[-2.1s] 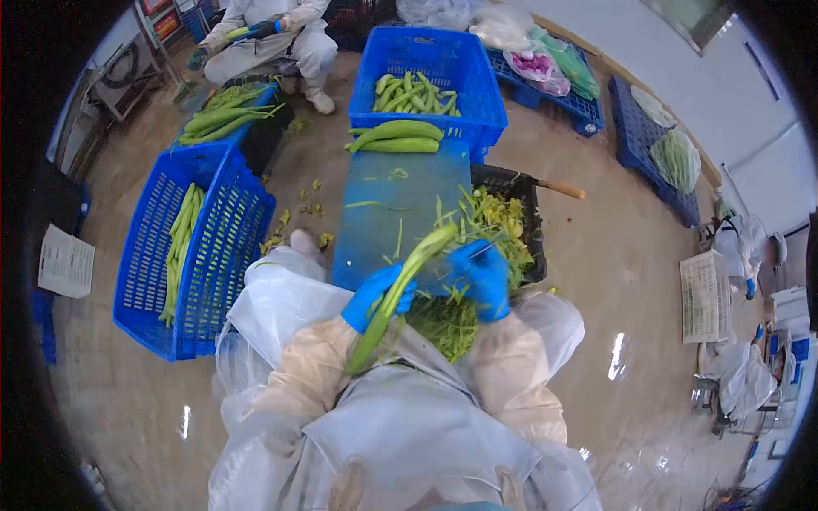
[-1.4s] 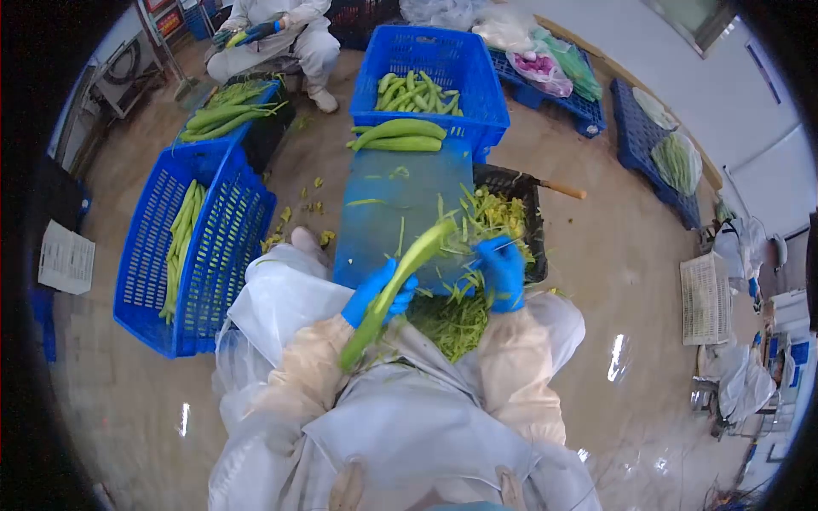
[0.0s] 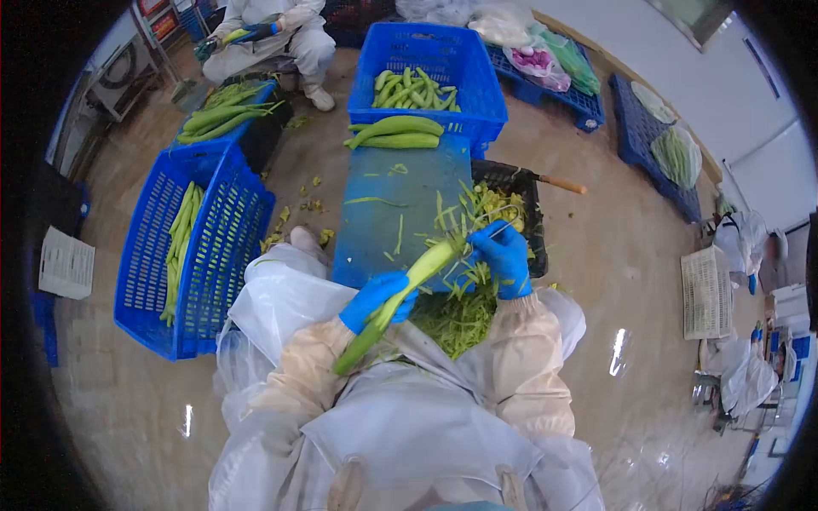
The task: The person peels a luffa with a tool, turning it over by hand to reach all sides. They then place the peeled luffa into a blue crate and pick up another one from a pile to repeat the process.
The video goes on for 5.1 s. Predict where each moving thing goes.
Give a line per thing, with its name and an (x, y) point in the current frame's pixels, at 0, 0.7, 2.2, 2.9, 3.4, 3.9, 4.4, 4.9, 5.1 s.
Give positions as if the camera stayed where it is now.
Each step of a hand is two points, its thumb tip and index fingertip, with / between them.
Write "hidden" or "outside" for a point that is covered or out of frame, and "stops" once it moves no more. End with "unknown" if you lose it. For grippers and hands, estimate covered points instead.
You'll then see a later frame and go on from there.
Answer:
metal peeler: (486, 238) (446, 263) (503, 227) (468, 246) (464, 252) (466, 257) (470, 265) (465, 245) (496, 218)
left hand: (405, 281)/(414, 286) (401, 270)/(418, 266) (407, 280)/(422, 275) (403, 277)/(417, 286) (402, 278)/(414, 284) (398, 272)/(414, 270) (393, 265)/(407, 272) (403, 283)/(416, 290) (402, 285)/(416, 290)
right hand: (483, 231)/(490, 233) (437, 268)/(443, 262) (489, 230)/(494, 231) (459, 247)/(465, 242) (456, 251)/(462, 247) (453, 261)/(458, 258) (453, 268)/(461, 264) (456, 253)/(462, 249) (481, 224)/(485, 223)

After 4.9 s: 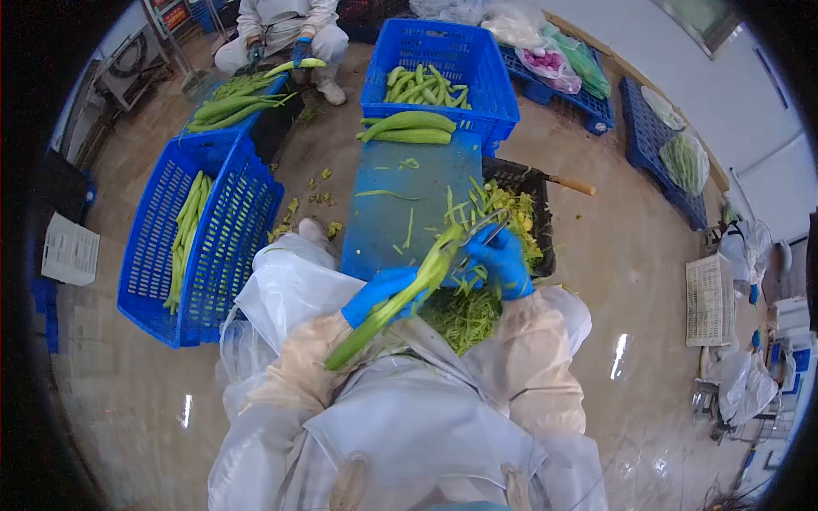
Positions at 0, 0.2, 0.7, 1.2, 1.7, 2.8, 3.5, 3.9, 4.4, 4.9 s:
metal peeler: (477, 240) (507, 215) (510, 218) (522, 215) (460, 254) (444, 264) (488, 234) (511, 219) (519, 217) (490, 231)
right hand: (468, 247)/(473, 244) (492, 220)/(497, 220) (497, 220)/(501, 220) (503, 219)/(508, 219) (450, 266)/(456, 258) (437, 274)/(444, 268) (493, 229)/(496, 228) (495, 222)/(502, 222) (497, 225)/(504, 226) (478, 240)/(485, 236)

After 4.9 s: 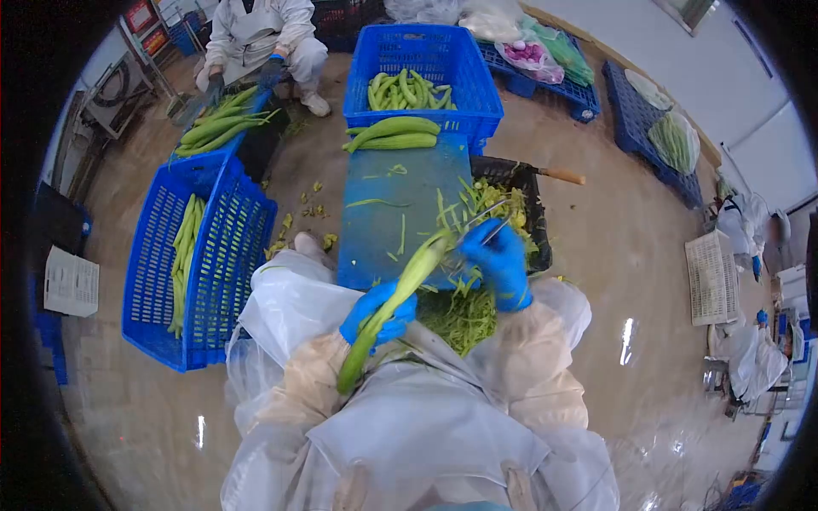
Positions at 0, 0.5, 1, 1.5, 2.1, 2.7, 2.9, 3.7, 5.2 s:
long green luffa: (390, 305) (393, 311) (396, 302) (378, 193) (460, 289) (426, 252) (426, 260) (423, 266) (418, 274)
metal peeler: (479, 231) (492, 221) (503, 206) (409, 270) (509, 183) (538, 203) (455, 251) (444, 255) (440, 257)
left hand: (392, 285)/(410, 296) (390, 295)/(409, 301) (401, 299)/(407, 272) (396, 227)/(396, 189) (432, 301)/(454, 268) (415, 248)/(430, 223) (418, 254)/(432, 227) (413, 262)/(430, 241) (410, 274)/(429, 257)
right hand: (468, 241)/(475, 237) (478, 230)/(484, 227) (489, 218)/(499, 219) (429, 256)/(423, 252) (527, 184)/(514, 188) (517, 209)/(521, 206) (449, 262)/(456, 251) (434, 274)/(441, 264) (435, 268)/(440, 260)

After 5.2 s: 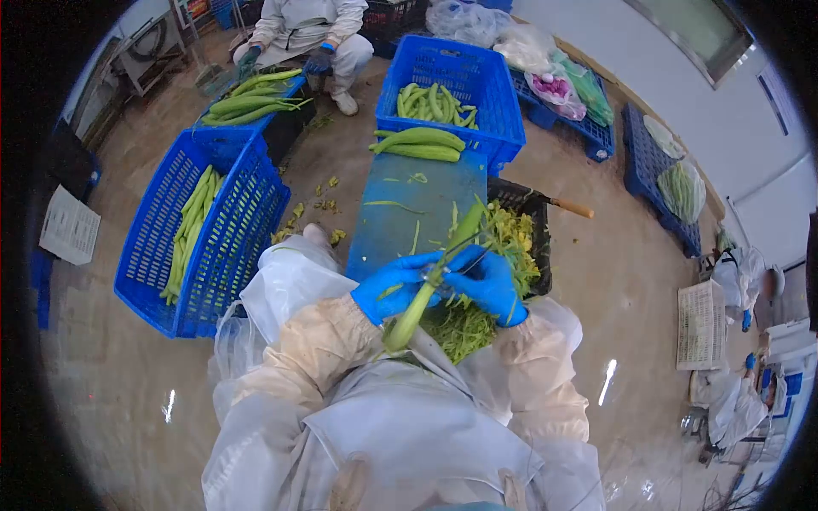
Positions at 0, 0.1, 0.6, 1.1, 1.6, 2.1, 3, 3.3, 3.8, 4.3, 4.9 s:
long green luffa: (435, 275) (434, 275) (434, 276) (419, 278) (417, 283) (410, 288) (397, 289) (396, 297) (391, 301) (390, 304) (386, 307)
metal peeler: (458, 262) (453, 267) (470, 251) (530, 213) (526, 213) (512, 222) (439, 270) (501, 237) (495, 242) (483, 247) (497, 246)
left hand: (428, 273)/(446, 261) (426, 272)/(446, 259) (425, 272)/(441, 264) (415, 270)/(431, 269) (414, 274)/(427, 280) (411, 273)/(425, 275) (401, 270)/(413, 276) (402, 280)/(419, 279) (399, 279)/(415, 282) stops
right hand: (451, 271)/(456, 265) (443, 281)/(449, 274) (460, 259)/(466, 251) (505, 218)/(509, 217) (503, 218)/(506, 217) (488, 229)/(493, 226) (434, 271)/(440, 267) (481, 237)/(486, 236) (479, 242)/(484, 240) (464, 251)/(469, 249) (476, 249)/(481, 247)

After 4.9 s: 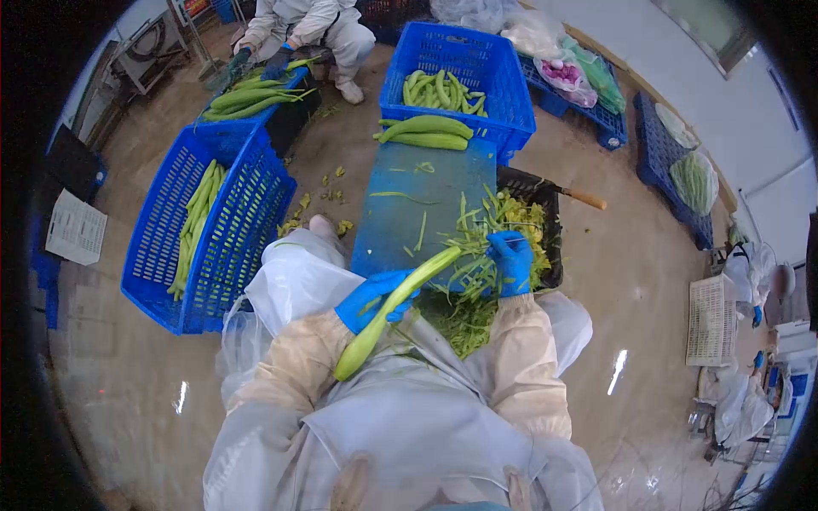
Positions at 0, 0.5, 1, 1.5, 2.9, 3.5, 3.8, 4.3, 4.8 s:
long green luffa: (390, 304) (392, 303) (393, 305) (391, 308) (395, 309) (399, 267) (359, 242) (157, 169) hidden
metal peeler: (506, 239) (506, 240) (488, 247) (471, 255) (506, 244) (454, 252) (516, 224) (507, 260) (529, 188)
left hand: (403, 279)/(419, 280) (403, 278)/(417, 283) (405, 281)/(418, 286) (406, 280)/(421, 286) (405, 284)/(419, 287) (398, 281)/(399, 259) (349, 258)/(345, 237) (160, 176)/(149, 170) (358, 183)/(354, 161)
right hand: (484, 242)/(489, 240) (485, 241)/(490, 241) (468, 250)/(474, 247) (457, 261)/(463, 256) (482, 250)/(487, 247) (444, 254)/(451, 248) (496, 227)/(502, 227) (492, 263)/(497, 261) (507, 190)/(510, 189)

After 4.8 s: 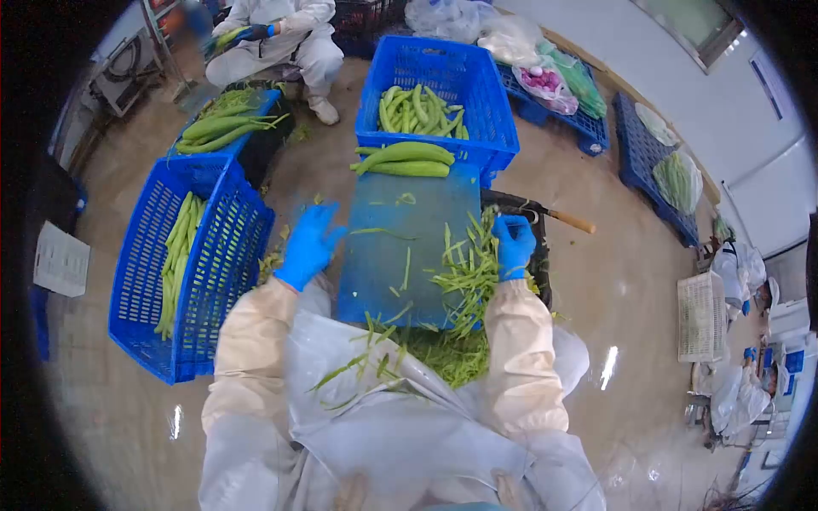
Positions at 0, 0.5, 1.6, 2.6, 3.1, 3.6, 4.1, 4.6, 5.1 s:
metal peeler: (516, 222) (484, 233) (464, 293) (533, 272) (496, 289) (473, 300) (462, 309) (480, 297) (515, 278)
thick curved green luffa: (409, 152) (409, 152) (417, 272) (409, 323) (406, 321) (403, 319) stops
left hand: (338, 231)/(332, 206) (372, 219)/(371, 201) (410, 254)/(426, 257) (405, 308)/(424, 310) (401, 304)/(421, 302) (398, 301)/(419, 300) (394, 302)/(413, 298) (392, 300)/(411, 294) (394, 304)/(415, 305)
right hand: (493, 225)/(497, 224) (478, 242)/(482, 243) (454, 299)/(457, 291) (509, 271)/(513, 274) (479, 291)/(484, 290) (460, 303)/(466, 302) (449, 308)/(456, 307) (460, 296)/(466, 295) (484, 276)/(489, 276)

